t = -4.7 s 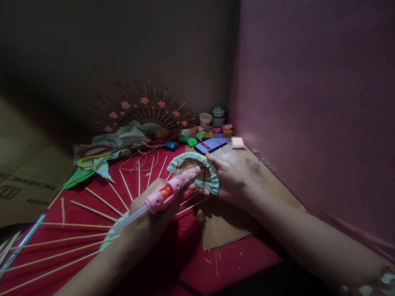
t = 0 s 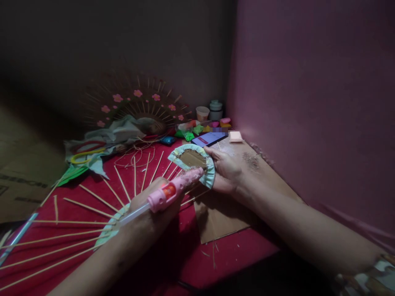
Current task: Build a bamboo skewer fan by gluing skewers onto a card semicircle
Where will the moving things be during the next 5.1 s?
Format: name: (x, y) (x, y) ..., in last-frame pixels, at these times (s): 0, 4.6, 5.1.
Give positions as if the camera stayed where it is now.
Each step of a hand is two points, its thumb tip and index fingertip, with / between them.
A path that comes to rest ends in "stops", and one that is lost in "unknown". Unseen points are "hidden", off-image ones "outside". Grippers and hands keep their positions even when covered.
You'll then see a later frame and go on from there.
right hand: (199, 151)/(182, 152) (204, 146)/(186, 146) (203, 146)/(185, 144)

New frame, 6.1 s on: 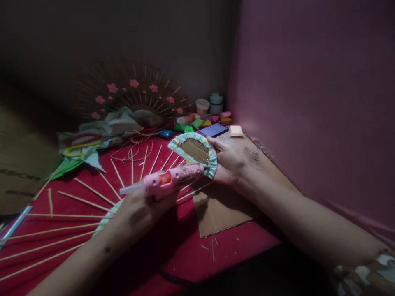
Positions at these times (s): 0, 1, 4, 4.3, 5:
pink hot glue gun: (171, 180) (169, 181) hidden (160, 172) (157, 169)

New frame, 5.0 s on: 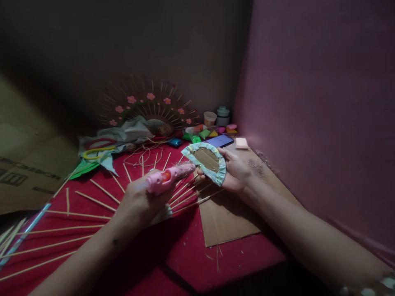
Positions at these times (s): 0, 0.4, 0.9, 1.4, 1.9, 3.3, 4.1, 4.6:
pink hot glue gun: (170, 177) (165, 174) (172, 180) (160, 170) (163, 171) (159, 170) (164, 172) (163, 172)
fabric-edged cardboard semicircle: (206, 161) (206, 161) (205, 162) (207, 162) (207, 163) (215, 164) stops
left hand: (180, 184)/(184, 170) (176, 180)/(180, 167) (180, 184)/(186, 173) (170, 176)/(177, 162) (174, 180)/(177, 165) (171, 177)/(176, 164) (174, 180)/(173, 173) (173, 179)/(172, 167)
right hand: (214, 151)/(197, 151) (214, 152)/(198, 152) (212, 153)/(196, 153) (214, 152)/(196, 153) (215, 152)/(199, 152) (223, 153)/(209, 153) (220, 156)/(205, 156) (220, 156)/(205, 157)

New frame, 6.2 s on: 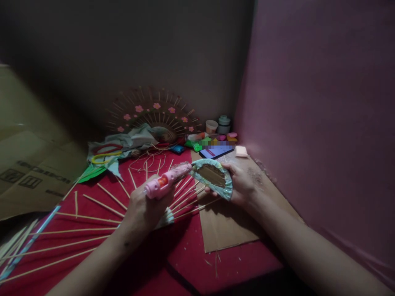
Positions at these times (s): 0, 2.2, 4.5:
pink hot glue gun: (167, 181) (172, 187) (181, 194)
left hand: (176, 185)/(178, 174) (181, 190)/(183, 182) (191, 199)/(193, 184)

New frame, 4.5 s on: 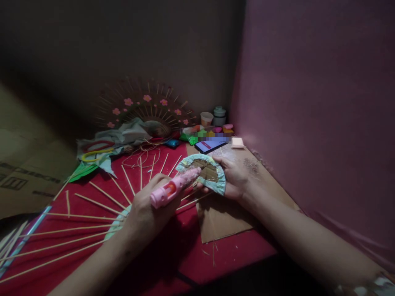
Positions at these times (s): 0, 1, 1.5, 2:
pink hot glue gun: (174, 187) (175, 187) (172, 185) (169, 181)
fabric-edged cardboard semicircle: (203, 172) (199, 174) (202, 170) (222, 147)
left hand: (184, 192)/(187, 177) (184, 192)/(189, 176) (176, 189)/(182, 178) (179, 187)/(184, 170)
right hand: (208, 159)/(192, 163) (208, 160)/(190, 166) (211, 157)/(193, 162) (236, 137)/(218, 136)

